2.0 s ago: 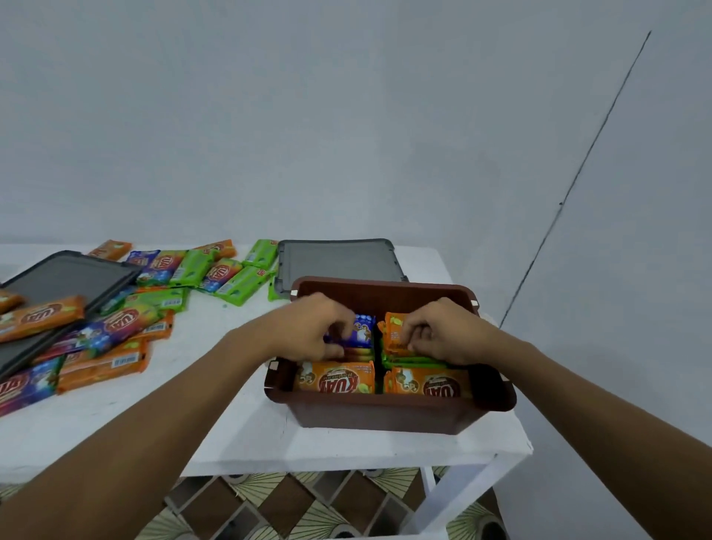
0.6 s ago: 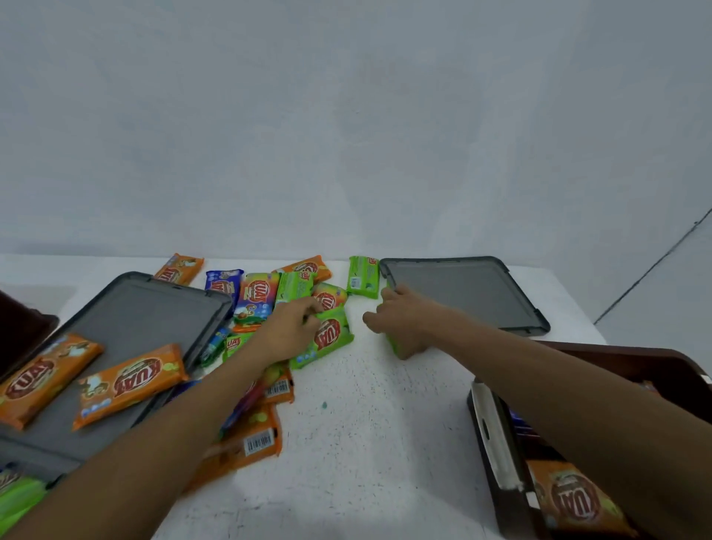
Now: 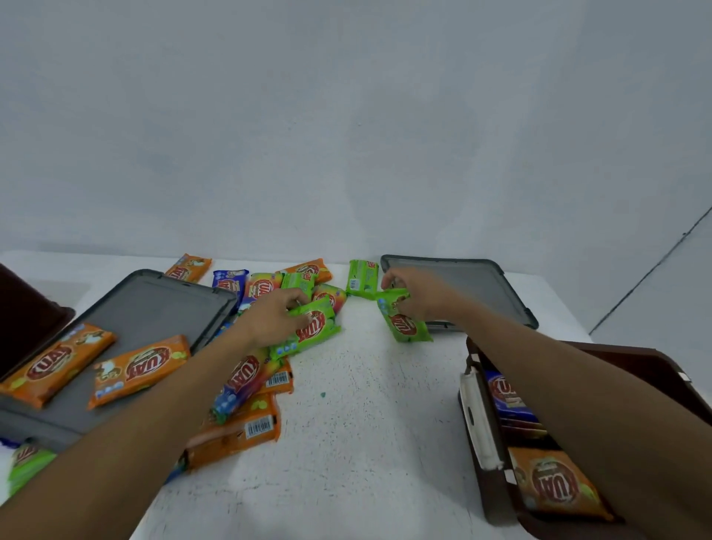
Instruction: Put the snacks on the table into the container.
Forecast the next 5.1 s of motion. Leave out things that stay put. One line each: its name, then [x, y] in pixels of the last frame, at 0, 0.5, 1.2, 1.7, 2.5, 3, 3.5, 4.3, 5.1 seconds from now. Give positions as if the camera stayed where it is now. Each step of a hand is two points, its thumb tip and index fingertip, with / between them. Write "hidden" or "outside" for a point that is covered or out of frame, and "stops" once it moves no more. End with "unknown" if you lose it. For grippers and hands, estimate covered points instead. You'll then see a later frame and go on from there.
green snack packet: [308, 327] [408, 319] [539, 385] [525, 388] [532, 393] [519, 388] stops
green snack packet: [403, 317] [524, 318] [590, 389] [591, 390] [592, 392] [604, 396] stops
green snack packet: [363, 278] [363, 278] [363, 278] [363, 278] [363, 278] [363, 278] [363, 278] [356, 268] [343, 288]
gray plastic lid: [458, 291] [458, 291] [458, 291] [458, 291] [458, 291] [458, 291] [458, 291] [474, 309] [501, 309]
left hand: [311, 317]/[313, 303] [437, 330]/[422, 289] [555, 416]/[548, 370] [536, 421]/[535, 368] [558, 403]/[523, 376] [370, 323]/[365, 311] [374, 304]/[374, 277] [336, 249]/[343, 250] [338, 271]/[337, 268]
right hand: [399, 306]/[386, 289] [548, 306]/[531, 297] [640, 387]/[620, 373] [627, 425]/[632, 391] [623, 399]/[607, 382] [450, 303]/[436, 295] [420, 313]/[404, 305] [402, 325]/[407, 308] [373, 318]/[394, 285]

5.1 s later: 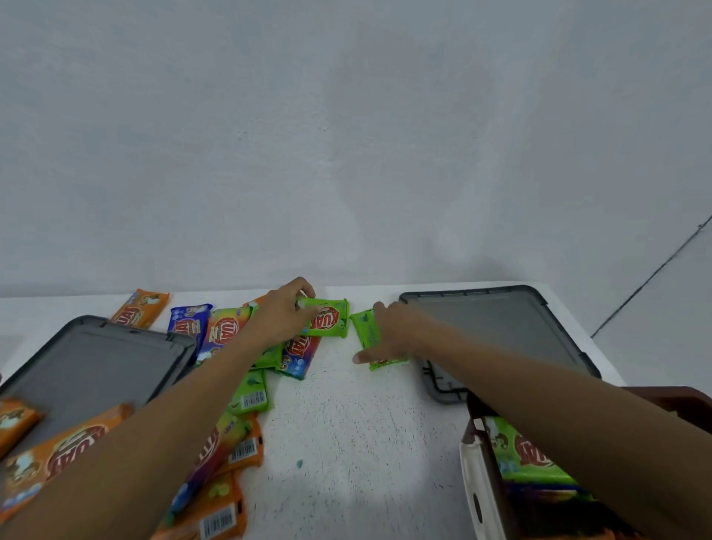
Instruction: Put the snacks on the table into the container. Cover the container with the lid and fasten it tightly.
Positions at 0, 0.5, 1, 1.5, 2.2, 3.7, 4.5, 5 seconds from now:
green snack packet: [322, 317] [326, 314] [537, 415] outside outside outside outside hidden
green snack packet: [375, 337] [420, 295] [678, 466] outside outside outside outside hidden
gray plastic lid: [497, 336] [497, 336] [497, 336] [497, 336] [497, 336] [537, 306] [636, 474] [671, 538]
brown plastic container: [590, 479] [590, 479] [590, 479] [590, 479] [590, 479] [590, 479] [590, 479] outside
left hand: [313, 304]/[312, 300] [320, 308]/[321, 305] [575, 411]/[574, 389] outside/[601, 536] outside/[596, 531] [433, 259]/[430, 272] [511, 443]/[465, 380] [543, 517]/[475, 486]
right hand: [356, 357]/[380, 311] [417, 293]/[408, 294] [670, 447]/[638, 440] outside/[667, 537] [708, 537]/[657, 492] [643, 271]/[605, 291] outside/[709, 415] outside

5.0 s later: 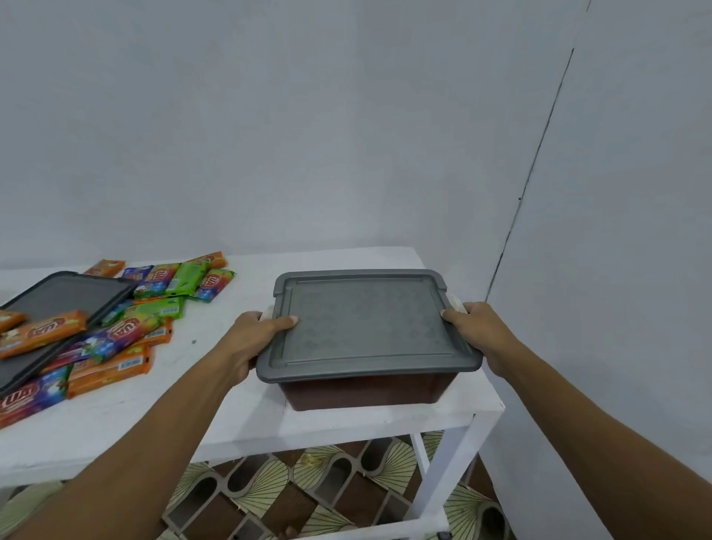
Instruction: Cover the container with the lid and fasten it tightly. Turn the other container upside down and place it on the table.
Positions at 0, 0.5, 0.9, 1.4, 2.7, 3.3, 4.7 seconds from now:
gray plastic lid: [365, 323] [324, 310] [325, 308] [325, 309] [331, 296] [352, 283] [352, 283]
brown plastic container: [367, 384] [326, 365] [328, 366] [328, 366] [348, 344] stops
left hand: [297, 318]/[279, 322] [258, 300]/[247, 305] [237, 297]/[243, 302] [253, 297]/[243, 289] [275, 281]/[261, 266] [102, 324]/[100, 305] [39, 352]/[54, 320]
right hand: [444, 311]/[444, 317] [400, 294]/[403, 304] [414, 288]/[406, 297] [408, 279]/[400, 299] [359, 280]/[367, 271] [165, 318]/[167, 294] [69, 355]/[105, 318]

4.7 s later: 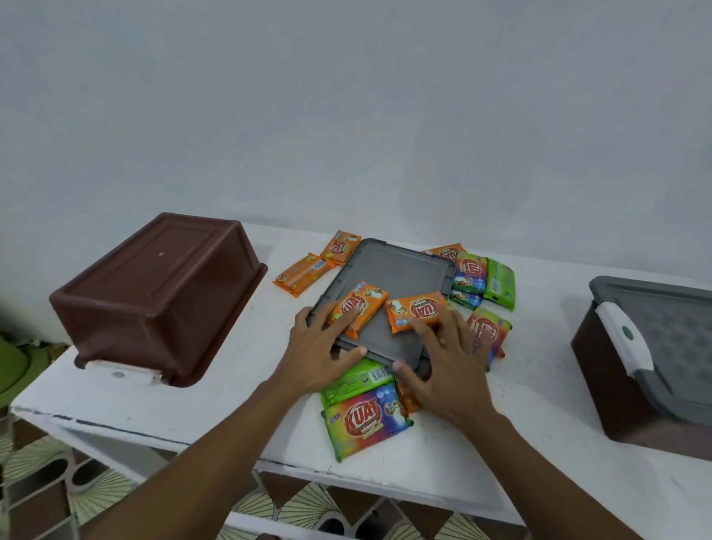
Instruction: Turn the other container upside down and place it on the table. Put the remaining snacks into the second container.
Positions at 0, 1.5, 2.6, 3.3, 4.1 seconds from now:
brown plastic container: [161, 298] [130, 288] [168, 307] [152, 304] [152, 304]
left hand: [362, 347]/[353, 306] [90, 306]/[33, 270] [118, 265]/[111, 232] [284, 305]/[299, 276] [358, 325]/[345, 286]
right hand: [396, 360]/[411, 318] [193, 323]/[213, 290] [249, 269]/[272, 250] [395, 336]/[395, 323] [404, 332]/[406, 290]

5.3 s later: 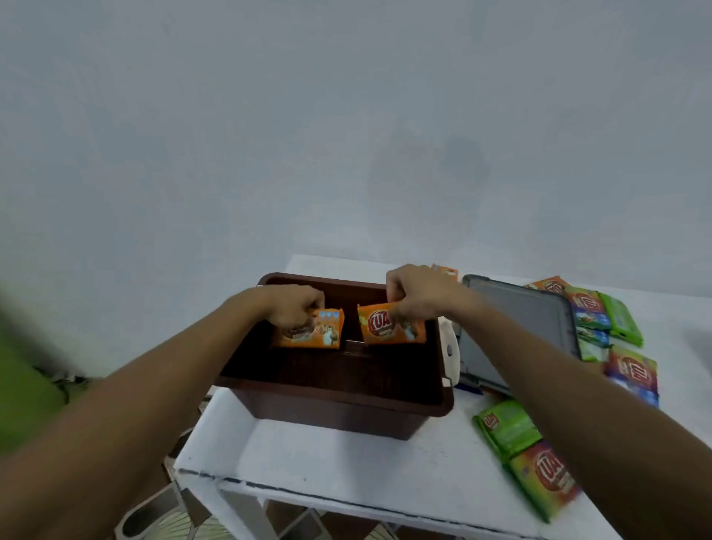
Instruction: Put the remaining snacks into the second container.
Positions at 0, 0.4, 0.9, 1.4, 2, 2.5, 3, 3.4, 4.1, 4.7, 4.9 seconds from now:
orange snack packet: [310, 330] [307, 344] [316, 343] stops
orange snack packet: [390, 324] [371, 351] stops
green snack packet: [507, 428] [507, 428] [507, 428] [507, 428] [507, 428] [527, 414] [517, 426] [443, 329] [296, 379] stops
rainbow snack packet: [545, 477] [545, 477] [545, 477] [545, 477] [545, 477] [599, 486] [619, 452] [559, 367] [370, 388] stops
left hand: [310, 322]/[317, 316] [312, 318]/[318, 312] [314, 336]/[321, 320] [360, 320]/[360, 299] [532, 400]/[532, 387] [523, 436]/[515, 415] [528, 427]/[521, 417] [467, 313]/[472, 305] [300, 368]/[318, 368] [306, 360]/[316, 363] [312, 354]/[324, 350]
right hand: [389, 311]/[394, 304] [381, 337]/[374, 326] [378, 338]/[377, 330] [415, 329]/[412, 318] [592, 511]/[561, 450] [623, 532]/[595, 454] [623, 467]/[619, 436] [560, 370]/[553, 344] [380, 371]/[369, 370] [369, 360]/[362, 355] [379, 346]/[376, 341]

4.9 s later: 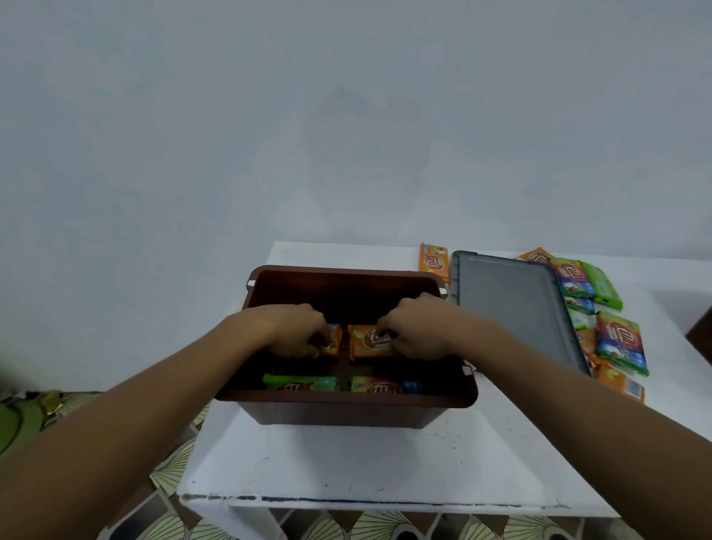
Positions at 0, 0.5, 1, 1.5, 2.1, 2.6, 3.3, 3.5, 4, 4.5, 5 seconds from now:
orange snack packet: [620, 383] [620, 383] [620, 383] [611, 412] [581, 393] [459, 312] [312, 332] [315, 335] stops
rainbow snack packet: [621, 342] [621, 342] [621, 342] [625, 340] [642, 366] [559, 307] [376, 338] [367, 339] [376, 337] [385, 336] [385, 336]
left hand: [318, 352]/[328, 346] [490, 316]/[488, 319] [620, 426]/[618, 403] [642, 440]/[619, 394] [588, 385]/[583, 381] [497, 299]/[471, 288] [310, 325]/[319, 304] [316, 339]/[317, 314] [311, 338]/[312, 313] [391, 314]/[386, 299] [567, 349]/[557, 336]
right hand: [389, 337]/[384, 331] [574, 345]/[545, 342] [655, 399]/[628, 374] [624, 363]/[618, 351] [647, 369]/[643, 344] [546, 315]/[540, 284] [390, 341]/[375, 311] [388, 355]/[367, 316] [395, 330]/[394, 313] [462, 314]/[449, 301] [621, 382]/[608, 342]

